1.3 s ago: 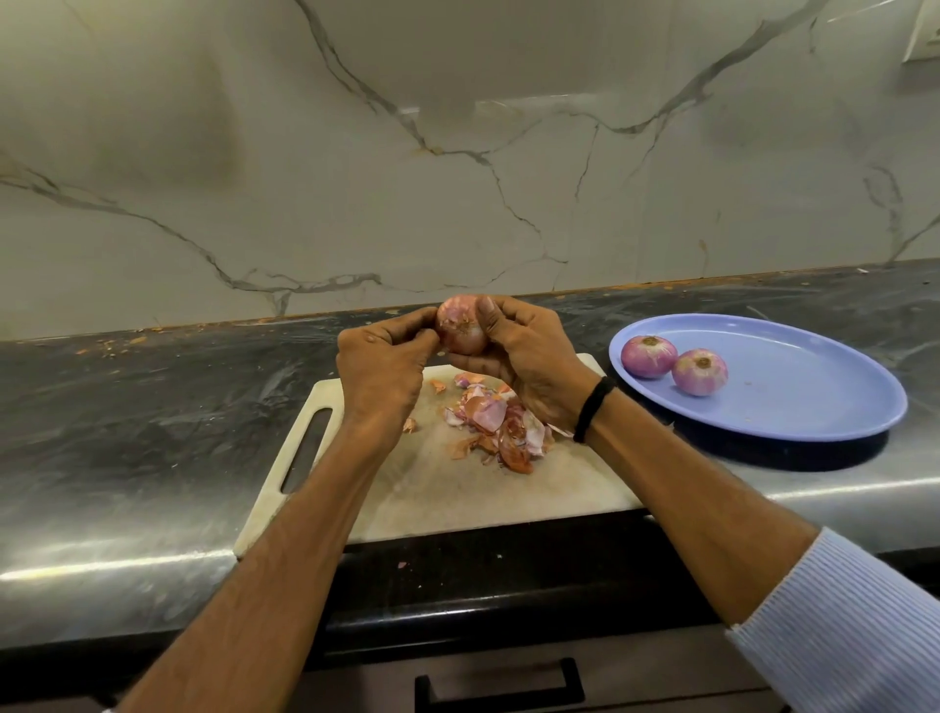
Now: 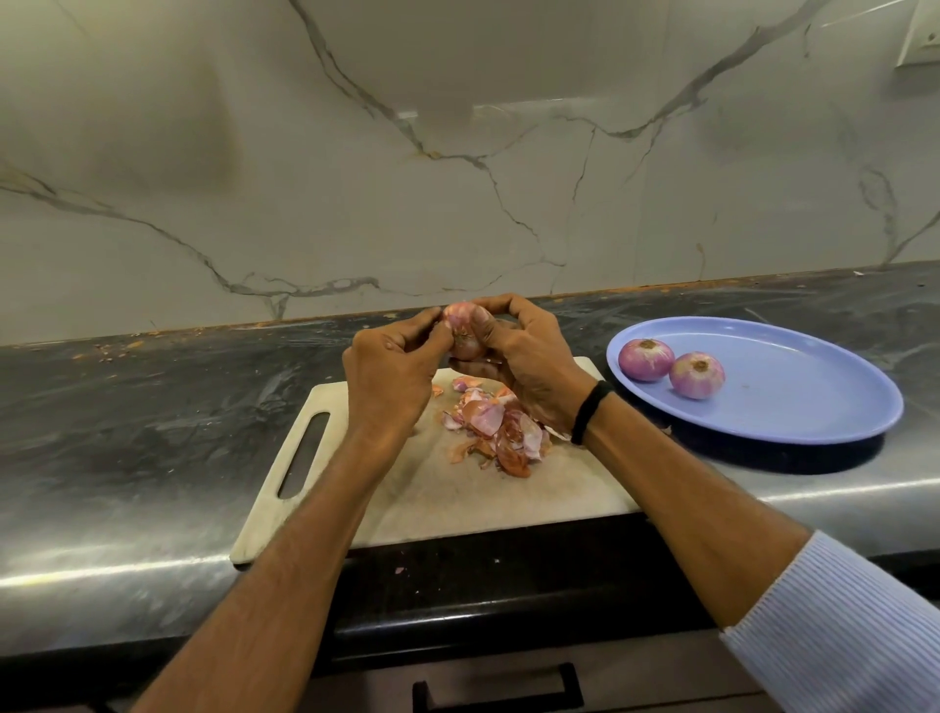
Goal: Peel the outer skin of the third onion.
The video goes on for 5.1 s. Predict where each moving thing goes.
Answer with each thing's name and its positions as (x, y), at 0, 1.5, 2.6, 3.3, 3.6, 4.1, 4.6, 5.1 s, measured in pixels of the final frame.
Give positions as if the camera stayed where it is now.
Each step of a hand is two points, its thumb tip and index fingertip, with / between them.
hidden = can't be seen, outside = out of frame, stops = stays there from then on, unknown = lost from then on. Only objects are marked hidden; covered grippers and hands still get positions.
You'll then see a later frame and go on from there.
left hand: (450, 316)/(439, 301) (425, 335)/(442, 358) (458, 323)/(444, 302) (462, 329)/(454, 304) (473, 341)/(461, 293) (470, 334)/(465, 319) (467, 333)/(458, 297) (465, 334)/(456, 303)
right hand: (473, 313)/(470, 316) (492, 314)/(478, 312) (492, 293)/(480, 308) (492, 287)/(463, 318) (509, 278)/(451, 327) (486, 284)/(447, 331) (481, 291)/(458, 329) (482, 291)/(464, 332)

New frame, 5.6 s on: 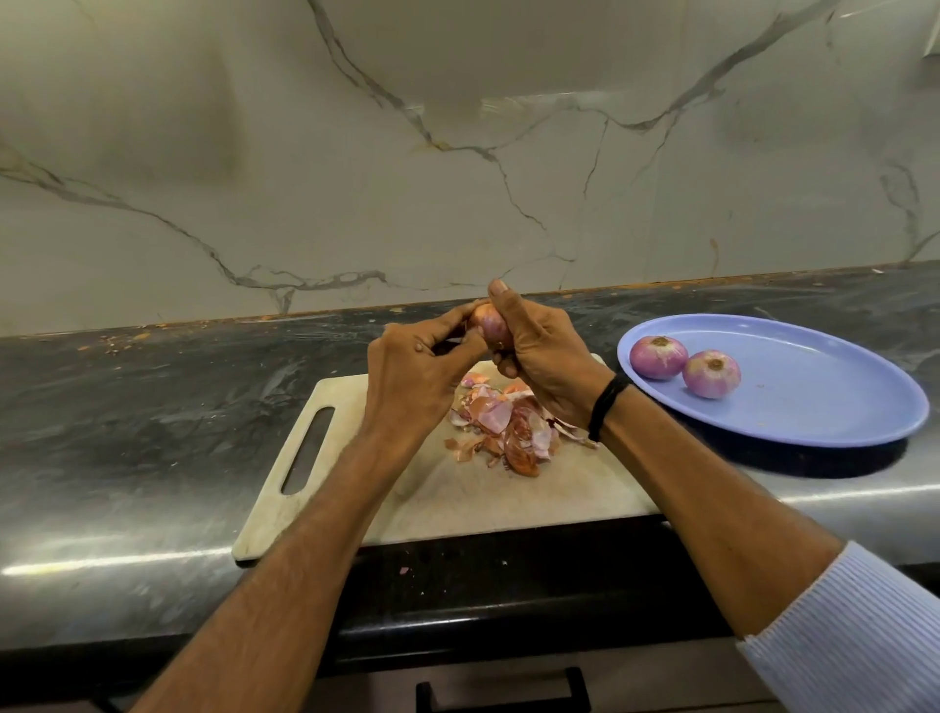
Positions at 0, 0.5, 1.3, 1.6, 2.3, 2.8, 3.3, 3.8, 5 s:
red onion with papery skin: (492, 326) (490, 326) (491, 332) (496, 324) (480, 324) (472, 324) (468, 326) (483, 325) (481, 320)
left hand: (480, 325)/(471, 294) (482, 325)/(470, 297) (479, 333)/(472, 309) (488, 328)/(477, 291) (491, 332)/(467, 288) (469, 323)/(450, 294) (450, 322)/(439, 295) (468, 322)/(456, 303) (462, 314)/(452, 291)
right hand: (496, 285)/(472, 322) (497, 290)/(474, 324) (500, 301)/(474, 323) (511, 291)/(480, 312) (503, 300)/(484, 303) (488, 315)/(480, 298) (489, 315)/(475, 297) (492, 311)/(484, 293) (495, 304)/(480, 297)

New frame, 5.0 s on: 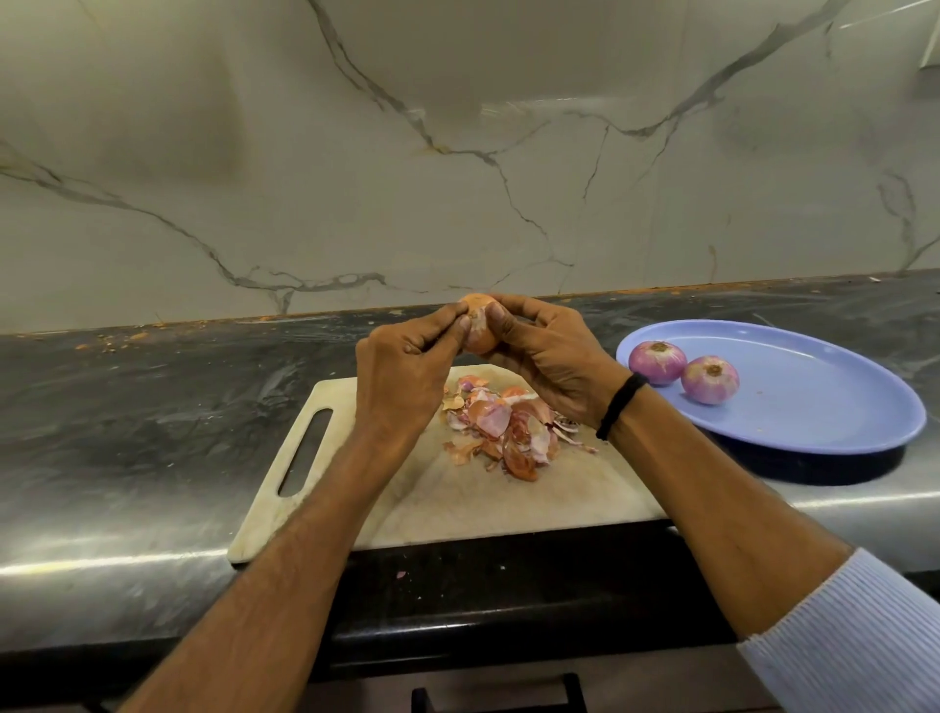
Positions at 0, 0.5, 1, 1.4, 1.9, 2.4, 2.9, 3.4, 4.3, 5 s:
red onion with papery skin: (480, 323) (476, 336) (477, 335) (485, 330) (484, 339) (490, 339) (491, 334) (487, 346) (494, 329) (493, 329)
left hand: (462, 318)/(452, 294) (455, 326)/(458, 333) (417, 330)/(419, 313) (468, 325)/(460, 298) (463, 336)/(465, 347) (442, 337)/(441, 369) (472, 334)/(464, 308) (469, 339)/(468, 346) (473, 331)/(460, 317) (458, 337)/(453, 318)
right hand: (495, 308)/(479, 301) (486, 324)/(477, 317) (497, 316)/(481, 316) (503, 294)/(479, 326) (494, 312)/(475, 326) (504, 307)/(484, 326) (505, 296)/(479, 313) (498, 313)/(474, 325) (513, 292)/(483, 308) (508, 298)/(489, 316)

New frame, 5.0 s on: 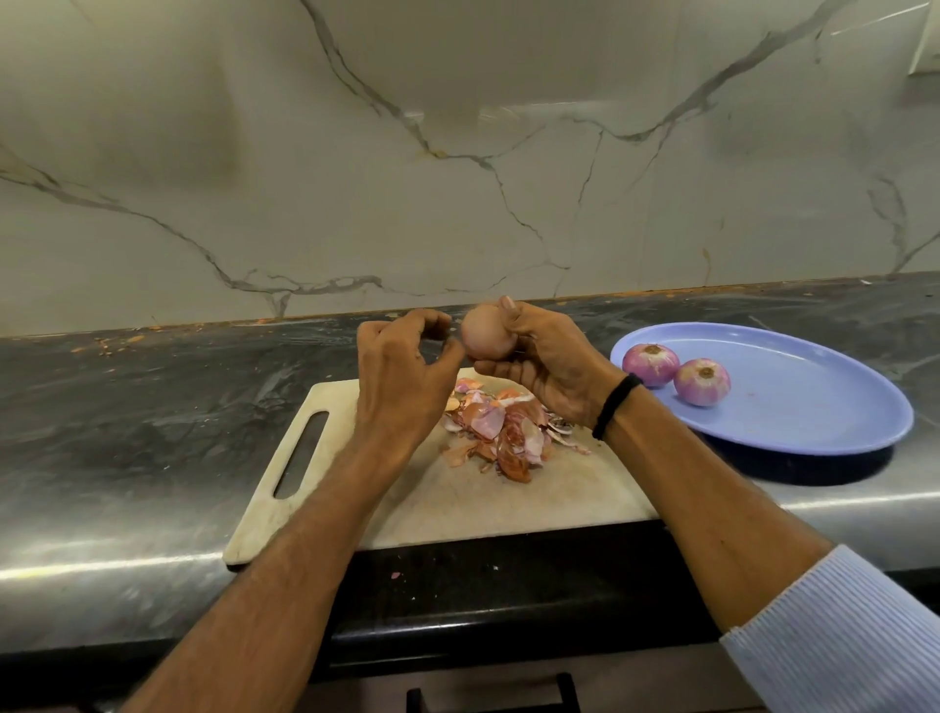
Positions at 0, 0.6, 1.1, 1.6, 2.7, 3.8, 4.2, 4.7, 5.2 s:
left hand: (453, 339)/(447, 321) (477, 342)/(471, 340) (460, 329)/(456, 314) (455, 331)/(448, 372) (457, 334)/(451, 342) (459, 329)/(453, 316) (449, 333)/(457, 343) (461, 325)/(458, 314) (458, 326)/(457, 317)
right hand: (502, 301)/(483, 319) (509, 311)/(487, 314) (496, 314)/(488, 308) (489, 321)/(489, 310) (493, 318)/(487, 312) (502, 318)/(486, 313) stops

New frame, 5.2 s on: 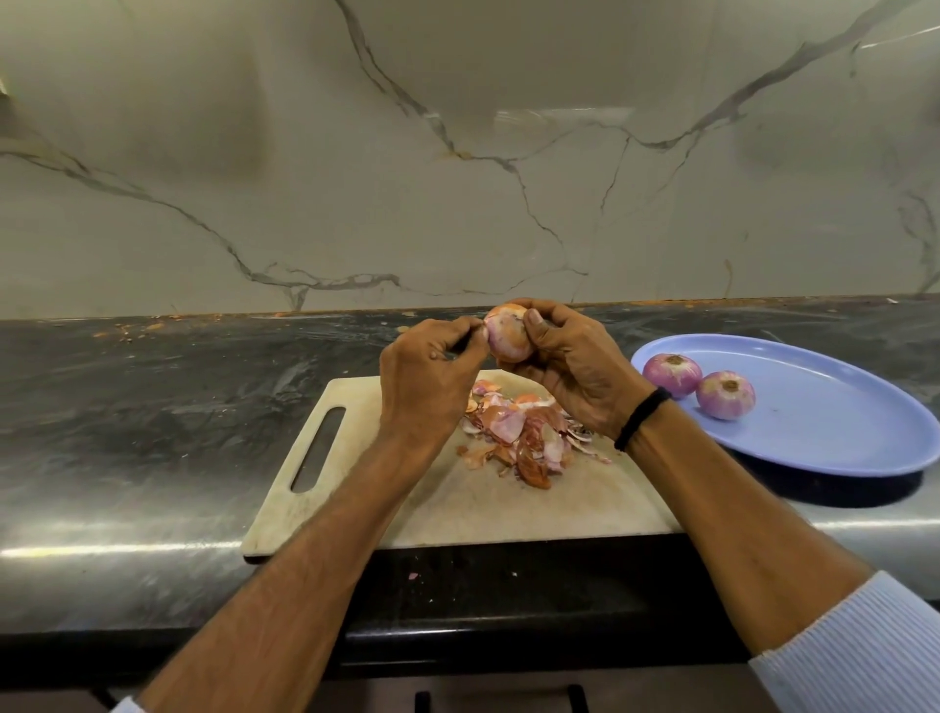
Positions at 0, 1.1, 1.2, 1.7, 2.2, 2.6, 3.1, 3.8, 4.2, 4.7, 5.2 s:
red onion with papery skin: (510, 332) (508, 327) (508, 328) (506, 330) (514, 329) (517, 326) (515, 325) (507, 333) (503, 332) (485, 331) (478, 347)
left hand: (482, 327)/(481, 319) (484, 326)/(478, 308) (481, 327)/(477, 314) (476, 328)/(475, 312) (454, 345)/(453, 327) (487, 338)/(486, 320) (492, 330)/(483, 311) (490, 339)/(483, 321) (483, 335)/(487, 341) (459, 323)/(478, 298) (460, 323)/(490, 320)
right hand: (528, 315)/(510, 308) (524, 302)/(503, 312) (522, 307)/(503, 306) (523, 311)/(503, 306) (534, 307)/(508, 313) (539, 299)/(511, 317) (536, 298)/(507, 318) (523, 313)/(504, 326) (520, 310)/(499, 326) (505, 327)/(514, 319) (468, 384)/(493, 325)

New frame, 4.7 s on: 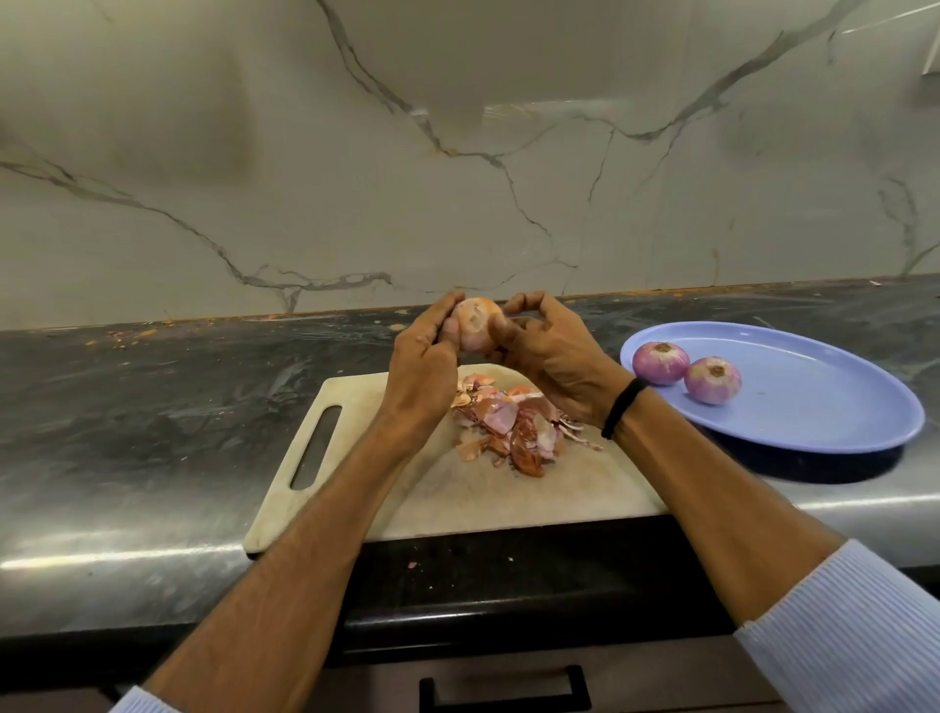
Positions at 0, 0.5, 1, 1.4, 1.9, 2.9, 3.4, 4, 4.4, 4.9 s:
left hand: (450, 318)/(468, 293) (451, 318)/(480, 314) (452, 321)/(476, 315) (462, 319)/(473, 305) (475, 323)/(478, 303) (474, 337)/(474, 295) (480, 343)/(471, 291) (475, 338)/(476, 302) (477, 347)/(470, 295) (470, 337)/(463, 297)
right hand: (494, 320)/(504, 312) (460, 378)/(483, 319) (461, 374)/(482, 319) (467, 366)/(483, 314) (476, 359)/(487, 318) (474, 355)/(492, 309) (482, 349)/(488, 307) (482, 353)/(496, 332) (494, 312)/(498, 314) (512, 327)/(514, 333)

